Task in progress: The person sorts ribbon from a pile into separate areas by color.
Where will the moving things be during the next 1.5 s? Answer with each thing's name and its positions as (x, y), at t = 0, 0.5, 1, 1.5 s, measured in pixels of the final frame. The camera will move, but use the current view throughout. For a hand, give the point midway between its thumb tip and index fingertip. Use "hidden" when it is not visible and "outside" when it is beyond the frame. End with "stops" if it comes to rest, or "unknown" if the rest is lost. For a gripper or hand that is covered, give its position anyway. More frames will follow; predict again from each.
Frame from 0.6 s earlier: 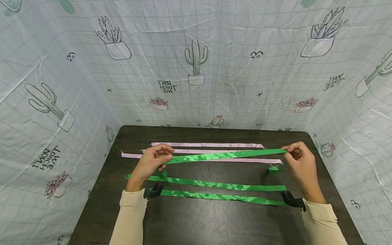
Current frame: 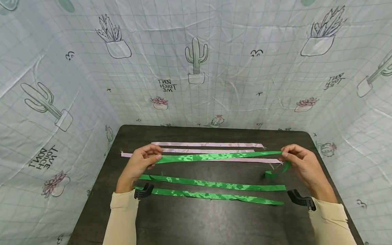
green satin ribbon: (219, 157) (217, 161) (217, 166) hidden
left hand: (169, 153) (157, 160) (147, 170) unknown
right hand: (288, 153) (292, 155) (302, 158) unknown

